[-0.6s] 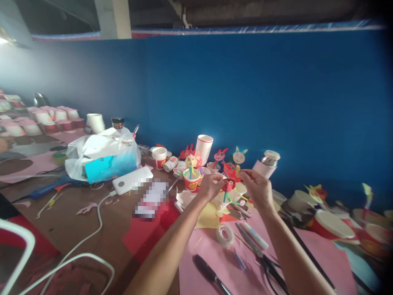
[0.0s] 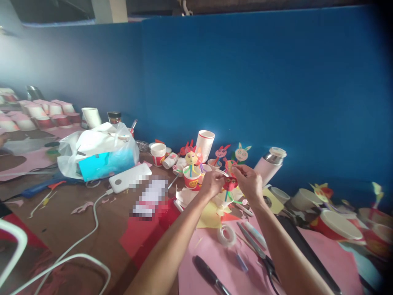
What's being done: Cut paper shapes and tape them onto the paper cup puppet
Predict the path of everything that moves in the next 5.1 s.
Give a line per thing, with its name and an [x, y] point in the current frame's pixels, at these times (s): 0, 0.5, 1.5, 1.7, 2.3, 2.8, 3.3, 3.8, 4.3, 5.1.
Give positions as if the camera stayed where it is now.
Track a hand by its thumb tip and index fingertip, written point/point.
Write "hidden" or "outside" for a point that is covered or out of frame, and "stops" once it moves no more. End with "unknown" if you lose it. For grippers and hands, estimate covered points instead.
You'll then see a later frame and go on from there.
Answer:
left hand: [225, 180]/[231, 180] [225, 180]/[228, 184] [225, 178]/[229, 181] [225, 179]/[229, 180] [225, 179]/[228, 179] [226, 178]/[228, 180] [225, 178]/[228, 180] [225, 179]/[229, 182] [227, 180]/[231, 180] [202, 194]/[203, 194]
right hand: [234, 167]/[232, 169] [232, 171]/[229, 172] [231, 173]/[229, 174] [232, 172]/[230, 172] [231, 176]/[229, 177] [230, 177]/[228, 179] [236, 175]/[232, 174] [256, 195]/[250, 193] [255, 220]/[249, 217] [227, 228]/[225, 227]

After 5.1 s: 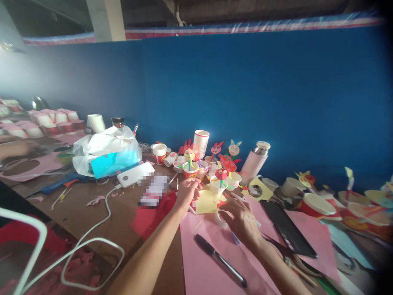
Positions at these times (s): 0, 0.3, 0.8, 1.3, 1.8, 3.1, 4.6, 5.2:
black-handled scissors: hidden hidden hidden hidden hidden hidden [260, 240] [262, 231]
yellow paper sheet: [206, 202] [207, 205] [210, 200] [214, 194] [223, 201] [232, 208] [207, 177] [206, 175]
left hand: [199, 182]/[201, 183] [206, 192]/[209, 192] [230, 238]/[226, 254] [217, 192]/[223, 194] [226, 201]/[227, 199] [230, 202]/[236, 212] [201, 185]/[202, 188] [200, 184]/[198, 190]
right hand: [222, 211]/[220, 211] [214, 210]/[212, 211] [233, 207]/[228, 205] [241, 210]/[239, 200] [239, 205]/[237, 209] [245, 212]/[241, 211] [272, 250]/[265, 238] [264, 254]/[251, 229]

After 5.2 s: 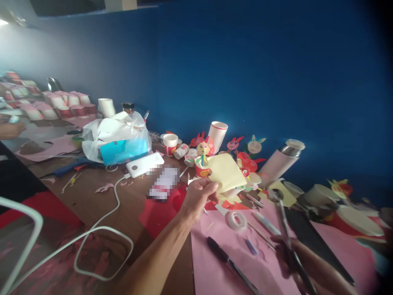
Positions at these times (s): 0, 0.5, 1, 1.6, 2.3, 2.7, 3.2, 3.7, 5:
black-handled scissors: [289, 244] [243, 226] [242, 222] [241, 221] [240, 220] [240, 220] [240, 220] [240, 220] [239, 223]
left hand: [219, 184]/[216, 190] [219, 182]/[215, 174] [223, 186]/[216, 172] [224, 187]/[217, 171] [225, 187]/[217, 173] [224, 187]/[217, 173] [224, 187]/[221, 192] [223, 189]/[220, 194] [219, 187]/[218, 191]
right hand: [295, 275]/[273, 239] [246, 242]/[230, 222] [246, 236]/[229, 217] [244, 235]/[228, 217] [242, 234]/[229, 216] [240, 234]/[229, 217] [237, 232]/[230, 217] [239, 232]/[229, 218] [236, 234]/[229, 222]

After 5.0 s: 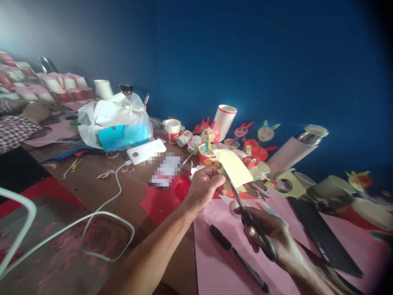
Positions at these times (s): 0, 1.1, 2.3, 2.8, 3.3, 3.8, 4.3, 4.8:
black-handled scissors: [245, 214] [247, 215] [245, 215] [245, 216] [246, 215] [246, 216] [246, 219] [252, 221]
yellow paper sheet: [234, 167] [230, 168] [219, 164] [224, 165] [221, 164] [219, 167] [216, 175] [216, 184]
left hand: [225, 177]/[224, 181] [226, 176]/[223, 184] [223, 177]/[220, 182] [223, 183]/[219, 186] [225, 181]/[222, 184] [221, 179]/[219, 182] [217, 182]/[215, 187] [219, 187]/[215, 192]
right hand: [242, 226]/[234, 212] [245, 228]/[233, 213] [244, 228]/[233, 216] [247, 233]/[235, 216] [244, 228]/[234, 214] [245, 231]/[234, 217] [246, 235]/[235, 220] [253, 239]/[242, 223]

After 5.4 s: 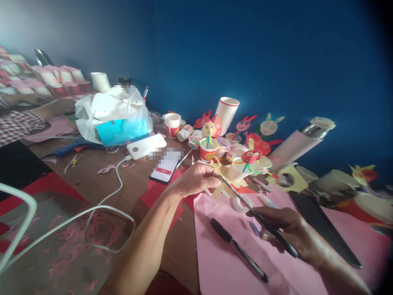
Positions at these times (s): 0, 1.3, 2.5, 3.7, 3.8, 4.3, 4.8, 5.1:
black-handled scissors: [256, 215] [260, 217] [257, 216] [297, 237] [302, 240] [257, 205] [256, 209] [254, 208]
yellow paper sheet: [218, 182] [201, 201] stops
small yellow paper cutout: hidden [218, 188] [216, 189] [238, 181] [248, 191] [245, 187] stops
left hand: [220, 183]/[219, 187] [220, 188]/[220, 188] [219, 189]/[218, 188] [239, 178]/[234, 178] [249, 186]/[244, 188] [247, 185]/[245, 186] [244, 188]/[242, 188] [245, 188]/[243, 188]
right hand: [257, 232]/[246, 216] [267, 234]/[248, 218] [260, 236]/[246, 220] unknown

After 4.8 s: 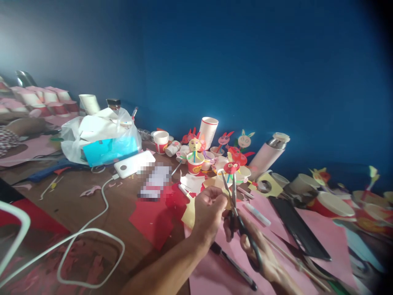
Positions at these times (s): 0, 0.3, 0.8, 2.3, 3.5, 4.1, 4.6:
right hand: [240, 235]/[224, 213] [240, 239]/[224, 217] [239, 237]/[225, 216] [239, 236]/[225, 218] [239, 237]/[225, 220] stops

